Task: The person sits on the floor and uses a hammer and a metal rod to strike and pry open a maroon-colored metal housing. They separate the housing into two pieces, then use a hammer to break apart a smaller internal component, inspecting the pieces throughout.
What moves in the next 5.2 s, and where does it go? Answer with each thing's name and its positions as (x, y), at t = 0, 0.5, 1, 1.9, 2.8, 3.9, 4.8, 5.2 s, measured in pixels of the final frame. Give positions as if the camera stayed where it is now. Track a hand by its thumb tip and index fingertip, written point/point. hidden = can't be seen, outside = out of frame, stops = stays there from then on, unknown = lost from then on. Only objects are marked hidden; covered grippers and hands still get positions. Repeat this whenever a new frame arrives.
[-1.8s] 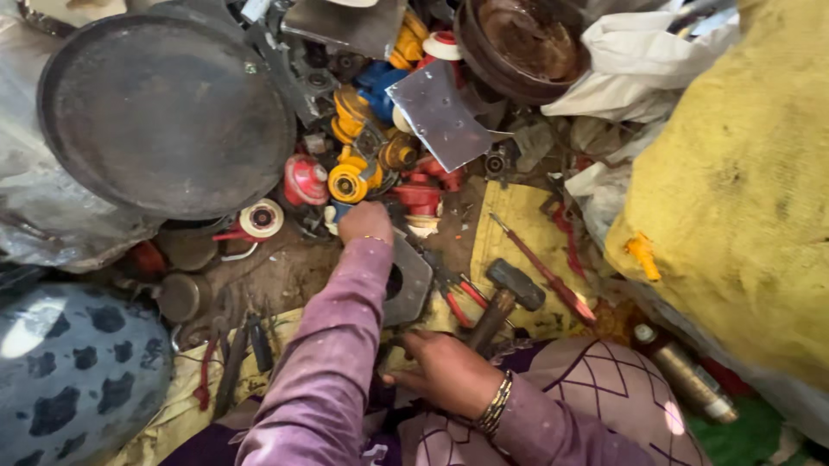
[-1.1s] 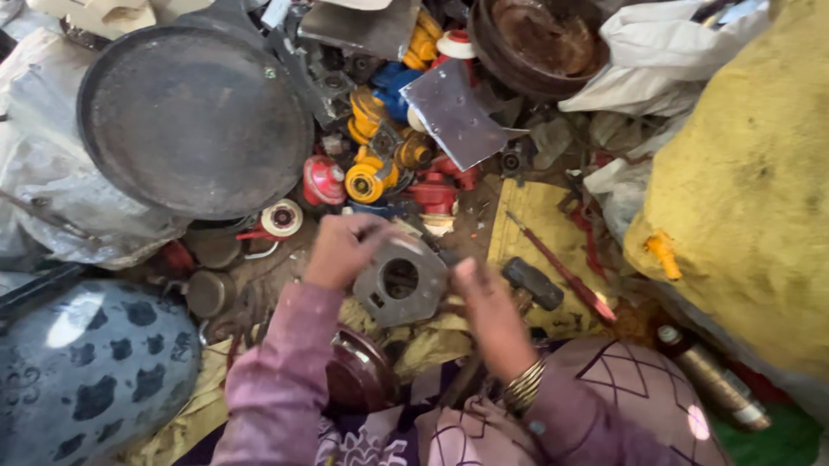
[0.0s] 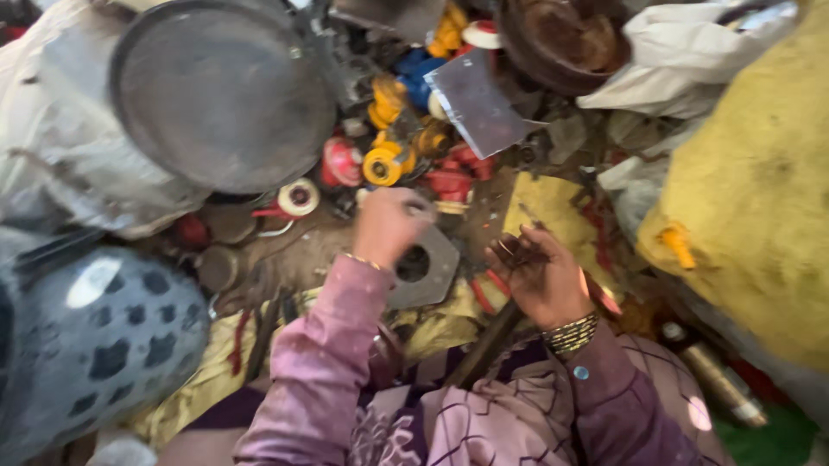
maroon round metal housing: (386, 355) (386, 355) (386, 355) (386, 355) (386, 355) (386, 355) (363, 335) (339, 356)
left hand: (434, 215)/(429, 209) (343, 264)/(335, 253) (368, 241)/(366, 235) (496, 304)/(492, 306) (445, 280)/(432, 260) (297, 294)/(301, 297) (344, 281)/(351, 292) (328, 295)/(311, 287)
right hand: (531, 229)/(532, 235) (565, 214)/(542, 231) (555, 214)/(536, 229) (572, 216)/(550, 229) (533, 211)/(481, 228) outside (407, 322)/(406, 329) (402, 322)/(389, 340)

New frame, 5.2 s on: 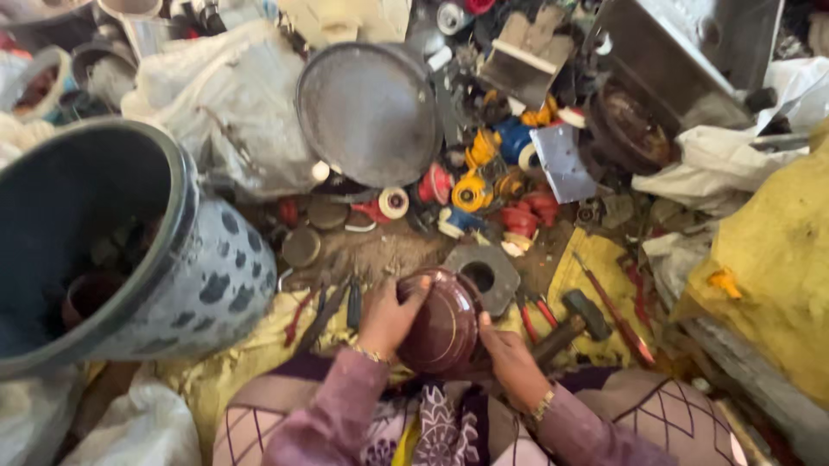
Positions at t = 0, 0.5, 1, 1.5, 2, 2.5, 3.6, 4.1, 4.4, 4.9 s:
maroon round metal housing: (438, 321) (480, 264) (479, 260) (489, 262) (491, 269) (494, 267) (495, 267) (489, 267) (489, 271) (484, 260)
long red screwdriver: (613, 311) (613, 311) (613, 311) (613, 311) (613, 311) (613, 311) (625, 303) (656, 290) (674, 322) (612, 306)
left hand: (426, 278)/(398, 276) (455, 259)/(437, 231) (459, 255)/(437, 226) (478, 256)/(476, 250) (474, 262)/(471, 246) (506, 304)/(482, 240) (505, 303)/(495, 241) (515, 285)/(487, 237) (525, 283)/(495, 229) (531, 276)/(509, 225)
right hand: (484, 314)/(460, 333) (514, 285)/(515, 289) (535, 266)/(524, 270) (557, 254)/(535, 259) (567, 244)/(550, 246) (594, 278)/(599, 276) (631, 322)/(637, 312) (683, 342)/(686, 313) (720, 373)/(711, 330) (636, 325)/(632, 294)

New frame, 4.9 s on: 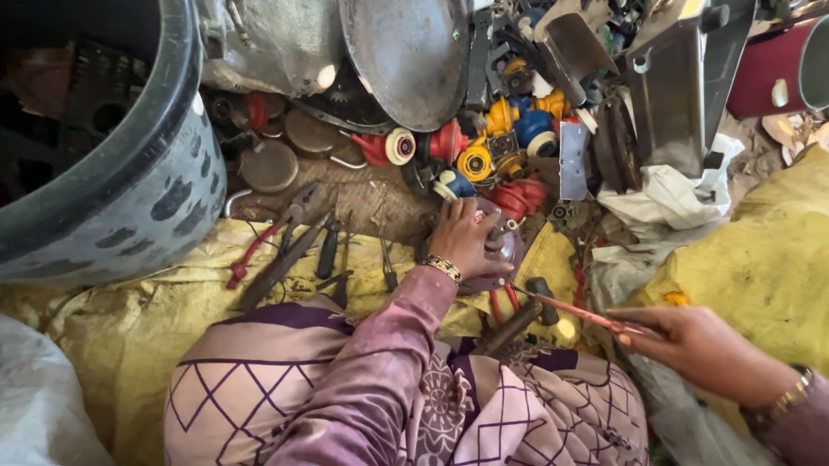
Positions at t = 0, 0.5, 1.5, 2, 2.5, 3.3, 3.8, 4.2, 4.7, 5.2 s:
long red screwdriver: (587, 316) (576, 294) (571, 284) (571, 281) (572, 284) (553, 264) (559, 275) (561, 277) (569, 270) (564, 264)
left hand: (507, 270)/(496, 215) (510, 264)/(498, 212) (511, 262)/(503, 211) (511, 262)/(502, 209) (514, 258)/(502, 210) (513, 244)/(502, 206) (513, 238)/(502, 202) stops
right hand: (618, 339)/(611, 310) (604, 317)/(582, 286) (598, 297)/(591, 275) (597, 294)/(590, 273) (603, 287)/(598, 281) (587, 265)/(560, 260) (587, 284)/(591, 275) (606, 299)/(582, 265) (606, 282)/(601, 264) (618, 273)/(574, 262)

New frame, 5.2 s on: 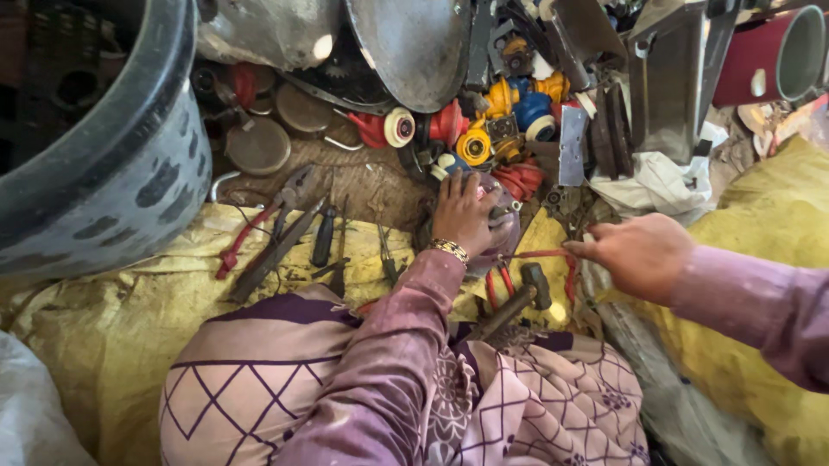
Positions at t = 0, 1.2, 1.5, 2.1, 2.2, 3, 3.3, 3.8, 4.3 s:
long red screwdriver: (562, 252) (573, 255) (573, 256) (591, 262) (621, 274) (579, 281) (569, 278) stops
left hand: (508, 227)/(499, 192) (507, 229)/(495, 189) (507, 230)/(496, 189) (500, 227)/(487, 187) (490, 206)/(486, 208) (490, 279)/(486, 276) (495, 278)/(499, 268) (458, 190)/(465, 190) (491, 246)/(459, 195)
right hand: (611, 261)/(568, 251) (615, 254)/(638, 252) (594, 262)/(595, 240) (629, 280)/(630, 260) (653, 299)/(661, 285) (590, 332)/(574, 330) (584, 330)/(568, 324) (587, 328)/(567, 323) (588, 326)/(566, 312)

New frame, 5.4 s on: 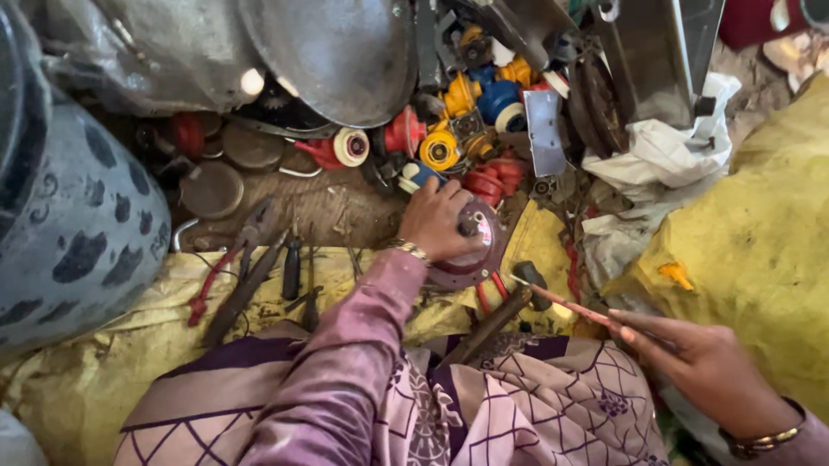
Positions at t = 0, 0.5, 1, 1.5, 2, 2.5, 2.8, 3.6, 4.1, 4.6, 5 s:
long red screwdriver: (589, 315) (565, 286) (571, 267) (545, 256) (549, 246) (543, 252) (560, 260) (568, 266) (612, 292) (579, 257) (571, 257)
left hand: (482, 243)/(465, 203) (490, 233)/(466, 195) (491, 231)/(470, 194) (493, 227)/(467, 195) (495, 223)/(471, 194) (491, 221)/(466, 191) (469, 224)/(458, 203) (531, 277)/(517, 260) (500, 272)/(496, 276) (501, 279)/(498, 282) (524, 263)/(521, 253)
right hand: (626, 343)/(623, 319) (585, 301)/(585, 278) (604, 273)/(612, 275) (589, 252)/(557, 234) (580, 256)/(579, 234) (584, 248)/(555, 243) (586, 261)/(590, 246) (580, 277)/(580, 238) (628, 311)/(600, 305) (586, 310)/(571, 297) (583, 306)/(567, 298)

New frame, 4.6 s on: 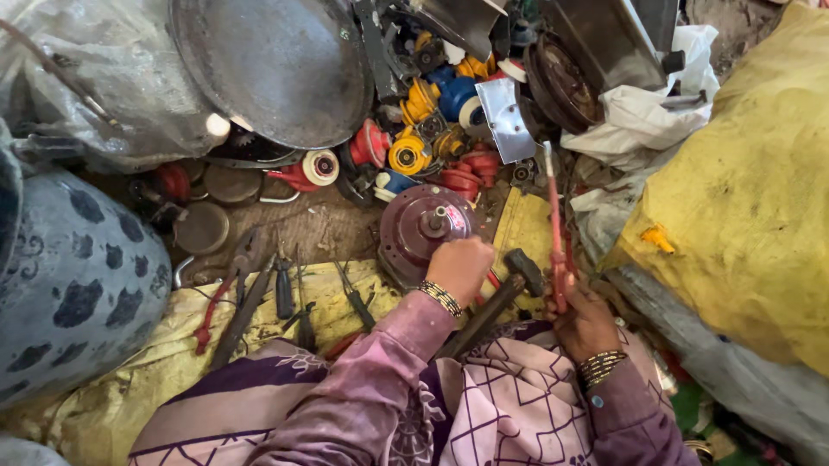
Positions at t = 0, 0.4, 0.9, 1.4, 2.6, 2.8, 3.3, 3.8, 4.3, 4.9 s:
maroon round metal housing: (426, 232) (426, 232) (437, 236) (427, 234) (440, 232) stops
long red screwdriver: (556, 229) (549, 230) (545, 232) (544, 232) (559, 269) (532, 261) (531, 256) (529, 246) (525, 247) (521, 242)
left hand: (481, 263)/(479, 266) (493, 243)/(490, 234) (441, 198)/(396, 178) (447, 252)/(440, 204) (459, 225)/(445, 202) (463, 221)/(446, 201) stops
right hand: (569, 280)/(555, 270) (568, 278)/(552, 272) (567, 278)/(548, 274) (560, 283)/(547, 275) (593, 294)/(590, 258) (568, 281)/(558, 252) (551, 266)/(560, 244) (549, 254)/(558, 233) (547, 254)/(553, 231) (543, 249)/(549, 227)

